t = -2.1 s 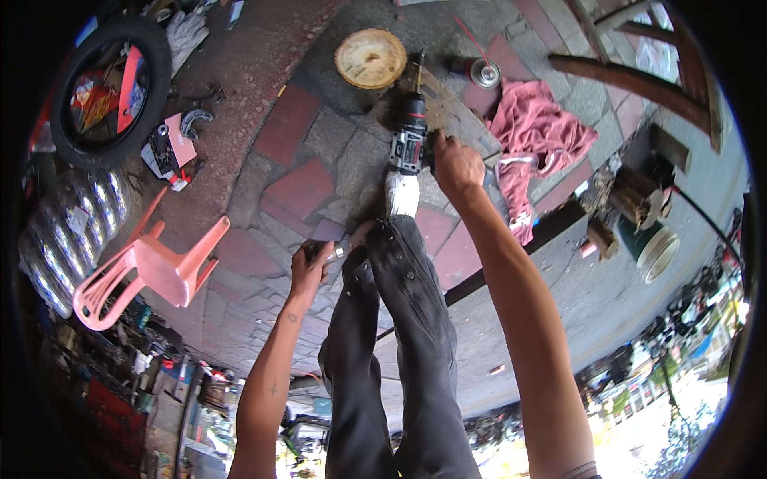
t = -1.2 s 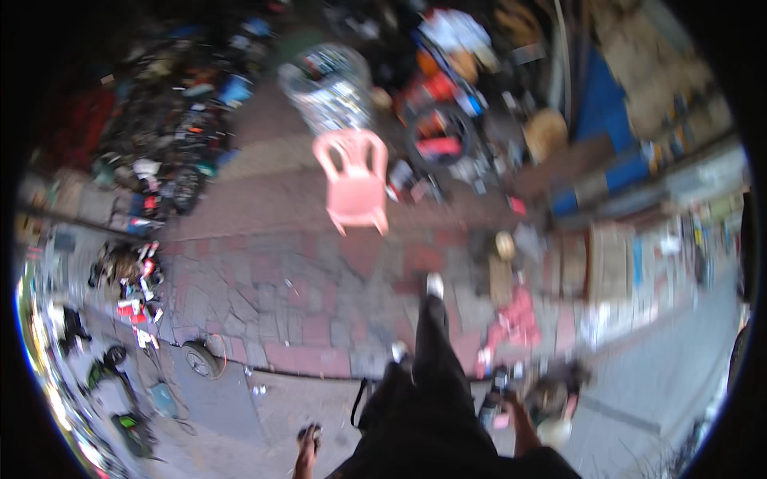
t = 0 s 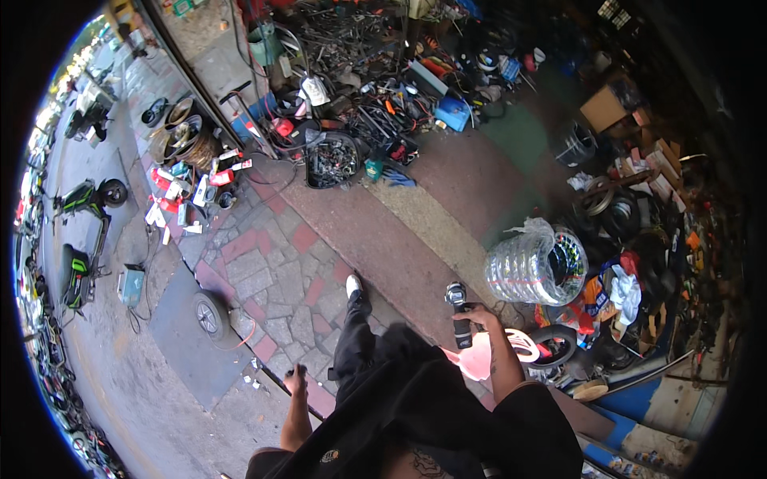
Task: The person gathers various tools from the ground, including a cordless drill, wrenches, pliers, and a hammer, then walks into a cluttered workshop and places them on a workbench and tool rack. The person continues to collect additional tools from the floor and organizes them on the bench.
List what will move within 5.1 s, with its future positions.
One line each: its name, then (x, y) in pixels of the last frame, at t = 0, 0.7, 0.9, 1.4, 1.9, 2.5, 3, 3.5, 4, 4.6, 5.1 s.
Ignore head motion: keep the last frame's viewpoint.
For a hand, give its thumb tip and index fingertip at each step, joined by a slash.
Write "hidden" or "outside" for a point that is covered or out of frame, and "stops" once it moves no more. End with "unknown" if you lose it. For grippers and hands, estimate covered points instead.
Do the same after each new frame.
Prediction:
cordless drill: (459, 310) (455, 256) (452, 207) (450, 156) (412, 149) (401, 138) (367, 132) (339, 148) (370, 89) (355, 17) (331, 7)
small metal socket tool: (296, 375) (306, 178) (313, 153) (336, 126) (373, 138) (381, 120) hidden hidden hidden hidden hidden
left hand: (299, 365)/(303, 371) (311, 172)/(314, 181) (317, 146)/(321, 155) (341, 121)/(342, 128) (377, 137)/(376, 143) (385, 120)/(381, 120) (377, 130)/(374, 130) (352, 143)/(348, 143) (366, 83)/(359, 80) (284, 38)/(281, 44) (286, 32)/(284, 38)
right hand: (454, 319)/(461, 313) (447, 255)/(452, 265) (445, 206)/(448, 213) (442, 156)/(446, 161) (402, 146)/(405, 149) (393, 133)/(396, 134) (375, 132)/(377, 129) (379, 131)/(380, 126) (364, 96)/(364, 93) (362, 22)/(363, 16) (346, 9)/(339, 3)

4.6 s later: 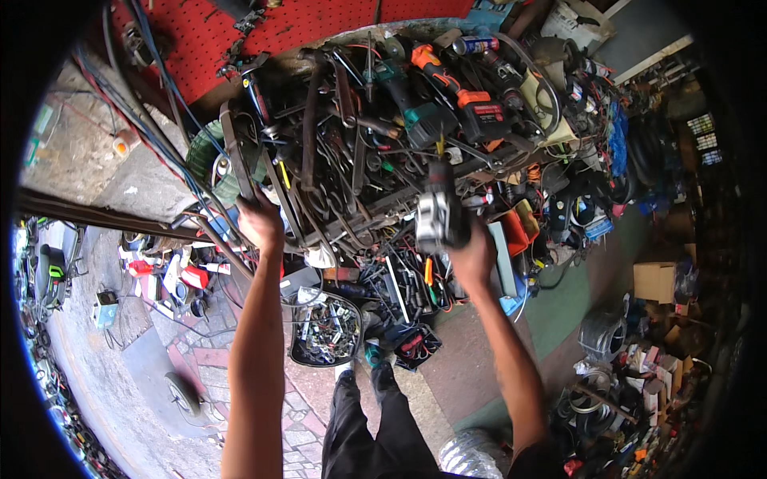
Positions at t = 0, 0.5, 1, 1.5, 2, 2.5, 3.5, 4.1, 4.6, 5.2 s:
cordless drill: (441, 213) (397, 99) (411, 102) hidden hidden hidden hidden hidden hidden hidden
left hand: (257, 186)/(251, 203) (258, 191)/(253, 204) (254, 197)/(247, 206) (293, 301)/(287, 285) (475, 418)/(473, 415) (513, 400)/(511, 400) (568, 363)/(562, 362) (581, 350)/(578, 349) (566, 424)/(565, 421) outside
right hand: (450, 232)/(460, 213) (429, 116)/(421, 88) (444, 177)/(452, 165) outside outside outside (515, 461)/(512, 459) (563, 461)/(558, 461) (456, 400)/(456, 396) outside

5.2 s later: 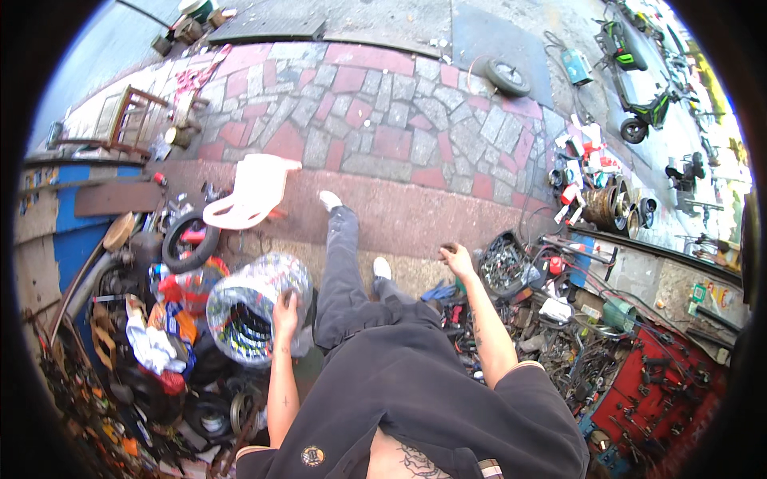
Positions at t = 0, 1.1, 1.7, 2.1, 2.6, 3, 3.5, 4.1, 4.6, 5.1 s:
L-shaped metal hex key: hidden (186, 96) (186, 96) (186, 98) (192, 82) (199, 25) (245, 13) (266, 185) (372, 202) (516, 257)
left hand: (293, 298)/(292, 292) (208, 151)/(209, 155) (184, 83)/(184, 88) (190, 99)/(189, 105) (197, 84)/(196, 88) (204, 32)/(208, 34) (245, 15)/(249, 21) (316, 39)/(313, 41) (465, 101)/(462, 104) (517, 261)/(509, 257)
right hand: (442, 249)/(443, 247) (293, 11)/(297, 12) (259, 17)/(265, 17) (221, 42)/(224, 42) (220, 44)/(224, 46) (205, 24)/(213, 18) (246, 20)/(254, 20) (265, 187)/(265, 195) (366, 197)/(365, 202) (502, 251)/(497, 252)

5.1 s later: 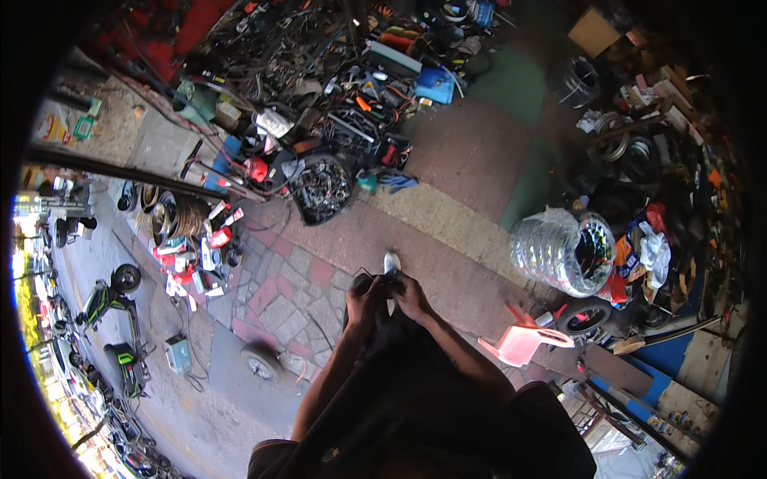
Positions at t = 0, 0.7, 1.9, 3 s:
L-shaped metal hex key: (374, 278) (351, 173) hidden hidden
left hand: (379, 280)/(384, 283) (357, 179)/(353, 180) (409, 131)/(407, 124) (506, 16)/(507, 12)
right hand: (386, 285)/(387, 281) (489, 268)/(489, 269) (552, 175)/(549, 177) (586, 69)/(585, 70)

